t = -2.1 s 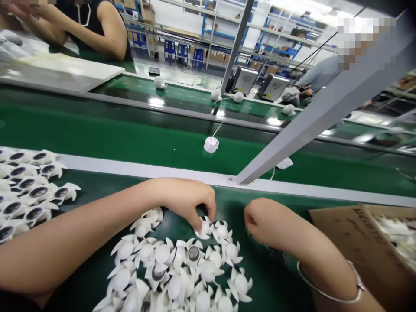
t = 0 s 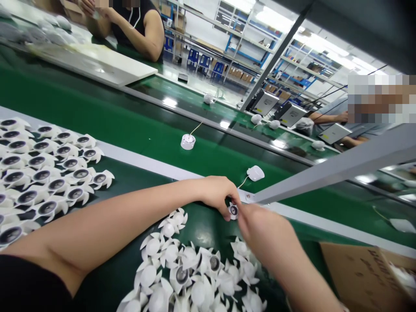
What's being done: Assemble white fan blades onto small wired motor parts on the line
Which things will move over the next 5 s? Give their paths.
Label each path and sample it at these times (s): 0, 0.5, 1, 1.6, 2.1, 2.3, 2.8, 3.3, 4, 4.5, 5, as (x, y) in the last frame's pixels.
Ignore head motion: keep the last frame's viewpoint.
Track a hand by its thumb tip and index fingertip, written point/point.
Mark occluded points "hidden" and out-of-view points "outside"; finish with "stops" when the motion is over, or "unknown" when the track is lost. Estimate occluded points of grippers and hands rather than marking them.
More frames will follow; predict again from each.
white wired motor housing: (255, 173) (249, 176) (245, 209) (256, 219) (186, 120) stops
white fan blade: (240, 250) (240, 250) (240, 250) (240, 250) (238, 244) (235, 231) (236, 208) (237, 214) (238, 214) (236, 217) (237, 214)
left hand: (228, 220)/(240, 209) (229, 223)/(242, 207) (244, 203)/(233, 197) (245, 220)/(236, 209) (228, 233)/(244, 256) (233, 230)/(244, 238) (246, 201)/(238, 205) (237, 221)/(234, 213) (236, 223)/(238, 211) (230, 228)/(234, 211) (231, 225)/(234, 208)
right hand: (244, 211)/(242, 217) (245, 178)/(254, 171) (242, 218)/(238, 214) (240, 223)/(237, 219) (279, 238)/(280, 248) (275, 235)/(272, 244) (275, 234)/(268, 239) (244, 215)/(242, 217) (269, 223)/(264, 230) unknown

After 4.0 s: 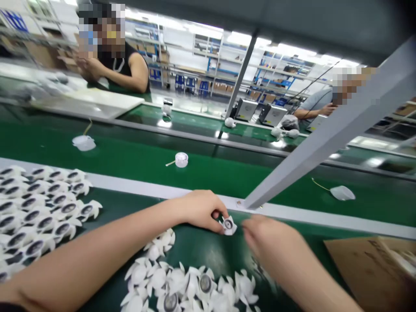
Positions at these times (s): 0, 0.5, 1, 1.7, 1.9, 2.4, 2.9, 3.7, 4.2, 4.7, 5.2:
white wired motor housing: (343, 193) (343, 193) (343, 193) (322, 184) (320, 184) (363, 196) (261, 225) (233, 217) (242, 199) (253, 207) (235, 227)
white fan blade: (228, 225) (225, 228) (226, 224) (229, 222) (229, 223) (232, 221) (233, 230) (221, 211) (228, 200) (233, 214) (225, 231)
left hand: (226, 235)/(229, 222) (219, 241)/(224, 222) (220, 238)/(225, 219) (222, 232)/(227, 219) (223, 231)/(227, 220) (223, 227)/(226, 219) (226, 222)/(234, 200) (224, 229)/(228, 215) (233, 202)/(227, 204) (228, 215)/(222, 217) (226, 212)/(215, 214)

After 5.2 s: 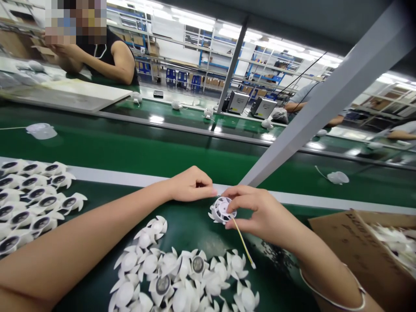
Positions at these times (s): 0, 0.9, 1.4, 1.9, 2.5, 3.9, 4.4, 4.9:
white wired motor housing: (223, 209) (101, 152) stops
white wired motor housing: (338, 178) (338, 178) (338, 178) (338, 178) (338, 178) hidden (204, 214) (211, 214)
white fan blade: (198, 264) (198, 265) (215, 213) (218, 216) (217, 213) (217, 215) hidden hidden
left hand: (215, 197)/(205, 200) (205, 264)/(192, 234) (217, 211)/(212, 208) (213, 228)/(218, 215) (211, 224)/(215, 216) (209, 229)/(219, 212) (211, 219)/(222, 198) (212, 216)/(214, 201)
right hand: (227, 224)/(230, 218) (247, 210)/(244, 214) (259, 229)/(252, 234) (228, 217)/(230, 221) (225, 223)/(218, 225) unknown

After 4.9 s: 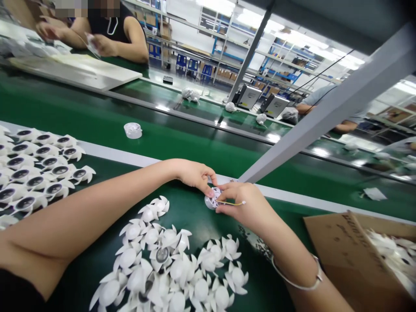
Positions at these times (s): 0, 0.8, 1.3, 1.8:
white wired motor housing: (213, 198) (202, 156) stops
white fan blade: (184, 240) (184, 235) (214, 205) (217, 208)
left hand: (213, 201)/(215, 189) (195, 245)/(199, 240) (207, 223)/(220, 208) (203, 218)/(217, 211)
right hand: (218, 209)/(216, 207) (257, 220)/(261, 229) (249, 224)/(245, 233) (244, 217)/(250, 230)

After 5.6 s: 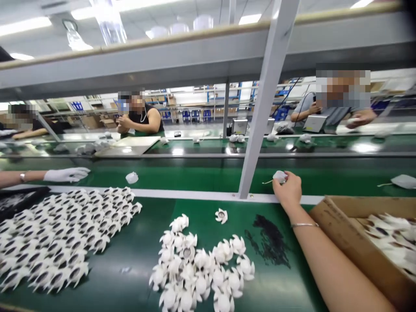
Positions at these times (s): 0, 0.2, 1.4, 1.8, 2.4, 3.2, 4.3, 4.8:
white wired motor housing: (280, 177) (275, 176) (265, 160) (215, 196) (212, 202) (145, 177) stops
white fan blade: (183, 222) (183, 222) (183, 222) (183, 222) (183, 222) (183, 222) (206, 205) (216, 210)
right hand: (276, 178)/(284, 172) (271, 176)/(294, 172) (261, 170)/(279, 165) (224, 215)/(225, 211) (226, 224)/(222, 220) (253, 222)/(253, 225) (242, 212)/(243, 216) (222, 210)/(222, 214)

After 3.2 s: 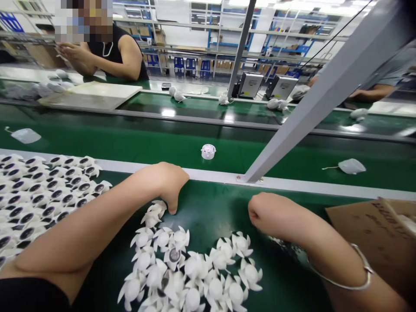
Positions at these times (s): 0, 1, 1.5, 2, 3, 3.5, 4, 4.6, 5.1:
white wired motor housing: (352, 166) (352, 166) (352, 166) (352, 166) (323, 151) (227, 192) (217, 195) (187, 151) (187, 151)
white fan blade: (159, 208) (202, 190) (214, 198) (214, 199) (215, 198) (210, 200) hidden hidden hidden
white fan blade: (151, 218) (151, 218) (151, 218) (151, 218) (151, 218) (151, 218) (151, 218) (193, 208) (202, 202)
left hand: (172, 213)/(179, 191) (202, 195)/(207, 194) (216, 211)/(221, 189) (214, 208)/(218, 194) (214, 209)/(219, 190) (209, 180)/(212, 176) (215, 194)/(212, 185) (193, 215)/(198, 207) (201, 210)/(201, 210)
right hand: (264, 217)/(267, 226) (250, 203)/(251, 208) (223, 199)/(223, 202) (223, 200)/(221, 200) (299, 152)/(322, 142) (221, 206)/(220, 201) (221, 203)/(217, 204) (258, 212)/(260, 224) (260, 221)/(254, 228)

